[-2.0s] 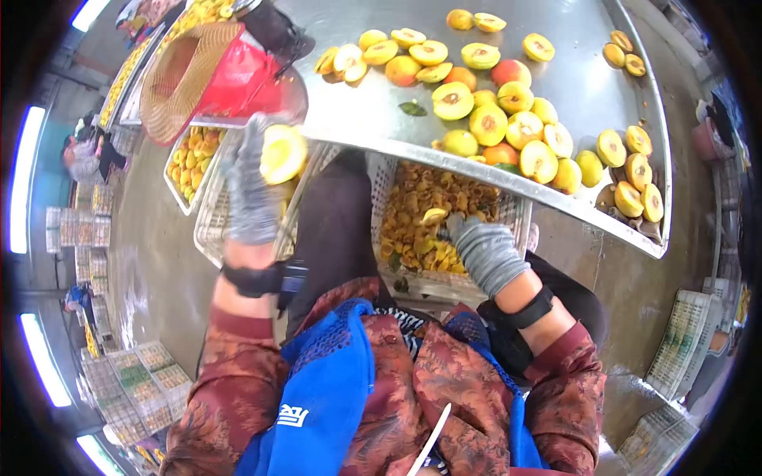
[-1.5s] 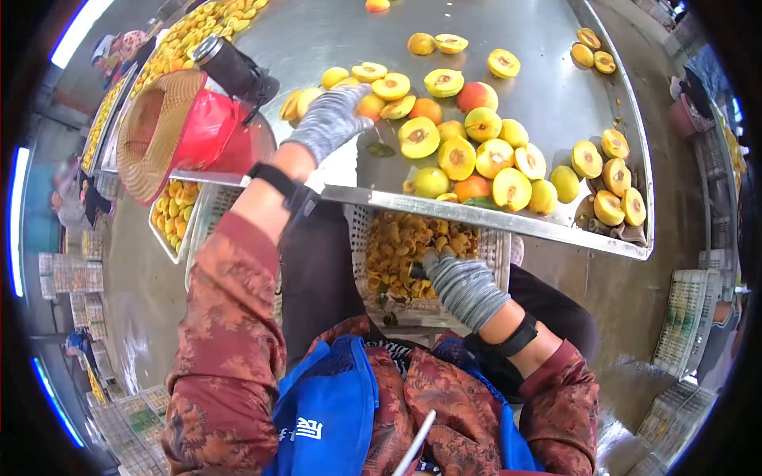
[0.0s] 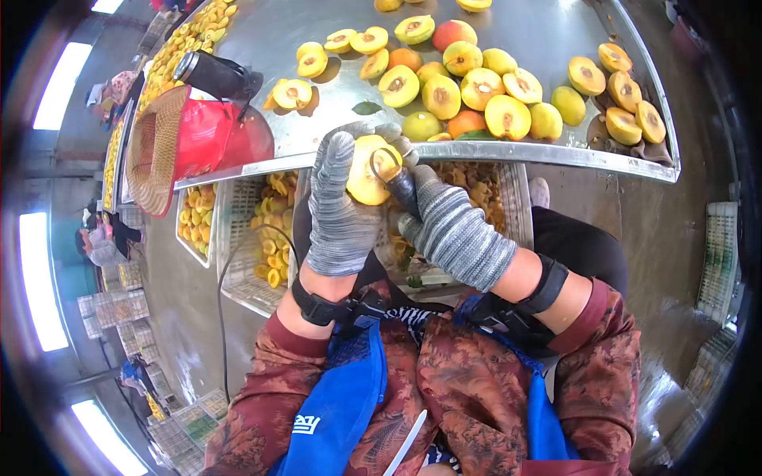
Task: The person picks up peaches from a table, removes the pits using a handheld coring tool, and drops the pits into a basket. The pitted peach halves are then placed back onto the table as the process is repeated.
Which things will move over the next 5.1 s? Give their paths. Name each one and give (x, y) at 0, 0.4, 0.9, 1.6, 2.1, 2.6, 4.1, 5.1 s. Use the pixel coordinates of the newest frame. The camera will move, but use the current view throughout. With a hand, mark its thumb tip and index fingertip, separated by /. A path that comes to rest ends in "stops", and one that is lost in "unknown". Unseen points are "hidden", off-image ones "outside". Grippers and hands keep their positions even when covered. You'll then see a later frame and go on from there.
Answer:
black-handled coring tool: (401, 187) (403, 209) (403, 223) (401, 225) (402, 231) (404, 234) (404, 233) (424, 211)
yellow peach half: (371, 169) (400, 183) (412, 193) (421, 188) (406, 190) (398, 202) (373, 194) hidden
left hand: (334, 142)/(366, 127) (357, 159)/(378, 146) (406, 194)/(384, 161) (388, 165)/(390, 150) (397, 172)/(400, 160) (409, 172)/(417, 177) (370, 150)/(418, 171) (250, 199)/(240, 185)
right hand: (396, 217)/(407, 179) (389, 236)/(403, 196) (393, 250)/(403, 212) (391, 254)/(399, 212) (392, 261)/(397, 210) (394, 267)/(397, 220) (388, 270)/(396, 270) (443, 213)/(440, 194)

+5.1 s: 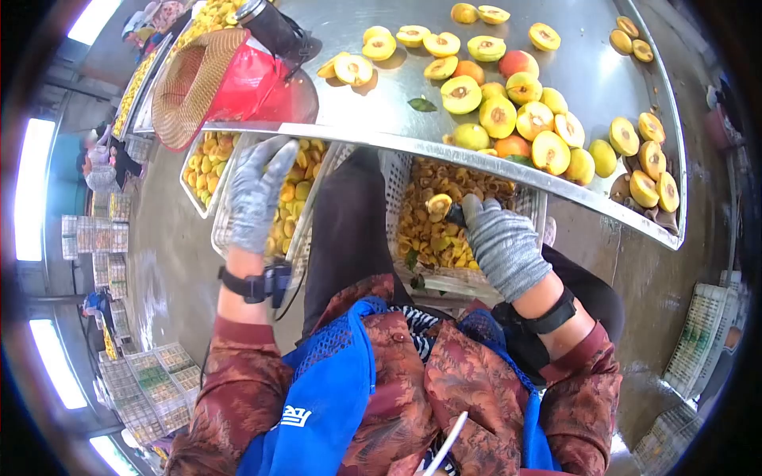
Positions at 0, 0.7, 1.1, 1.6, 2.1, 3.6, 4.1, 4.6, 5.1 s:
black-handled coring tool: (457, 215) (450, 207) (450, 203) (457, 194) (447, 197) (435, 239) (443, 238) (442, 237) (452, 251)
yellow peach half: (354, 69) (370, 73) (419, 158) (410, 158) (433, 173) (439, 207) (431, 204) (433, 205) (439, 214)
peach pit: (438, 207) (432, 190) (434, 192) hidden hidden hidden hidden hidden hidden
left hand: (291, 156)/(281, 139) (376, 74)/(362, 53) (429, 174)/(429, 144) (385, 125)/(412, 123) (398, 131)/(436, 140) (476, 190)/(469, 191) (477, 193)/(473, 188) (476, 188)/(472, 190) (485, 212)/(482, 208)
right hand: (475, 222)/(476, 204) (450, 219)/(459, 199) (452, 221)/(463, 202) (444, 216)/(460, 195) (433, 220)/(452, 191) (416, 275)/(422, 242) (423, 260)/(430, 216) (422, 265)/(432, 221) (428, 279)/(436, 277)

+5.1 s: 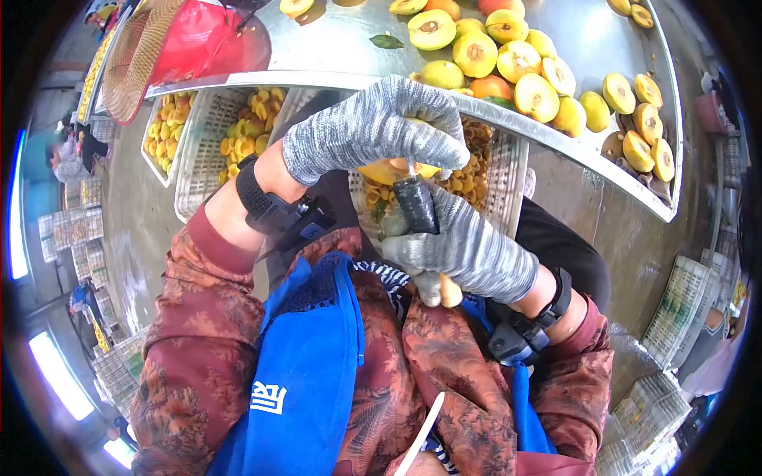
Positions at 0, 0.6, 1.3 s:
black-handled coring tool: (417, 208) (419, 200) (421, 176)
yellow peach half: (400, 163) (412, 147) (230, 110)
left hand: (458, 161)/(455, 157) (442, 109)/(459, 136) (213, 85)/(223, 75)
right hand: (387, 245)/(399, 240) (392, 241)/(398, 239) (445, 179)/(446, 168)

